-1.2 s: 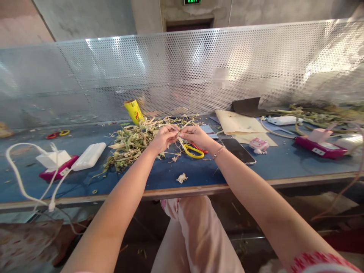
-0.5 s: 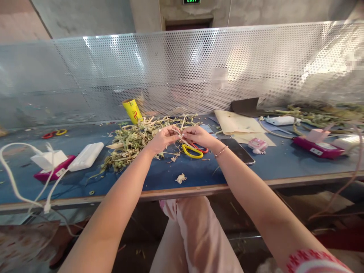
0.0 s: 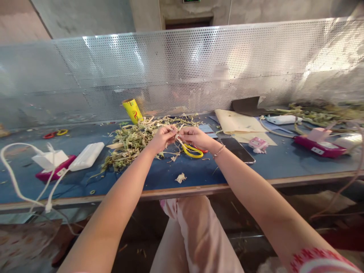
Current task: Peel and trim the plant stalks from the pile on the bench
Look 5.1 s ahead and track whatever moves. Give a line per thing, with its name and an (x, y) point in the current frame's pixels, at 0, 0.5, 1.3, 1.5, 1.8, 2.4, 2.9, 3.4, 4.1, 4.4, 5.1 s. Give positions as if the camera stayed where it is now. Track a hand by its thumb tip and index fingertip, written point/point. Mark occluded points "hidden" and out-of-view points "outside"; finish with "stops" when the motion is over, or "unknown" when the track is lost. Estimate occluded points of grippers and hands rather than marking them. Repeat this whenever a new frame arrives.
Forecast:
right hand: (179, 136)/(184, 140) (179, 137)/(177, 138) (181, 133)/(181, 137) (181, 133)/(183, 137) (181, 134)/(183, 137) (178, 135)/(180, 137) (177, 137)/(182, 138) (178, 135)/(182, 139) (181, 136)/(182, 141) (179, 132)/(182, 138) (178, 130)/(181, 134)

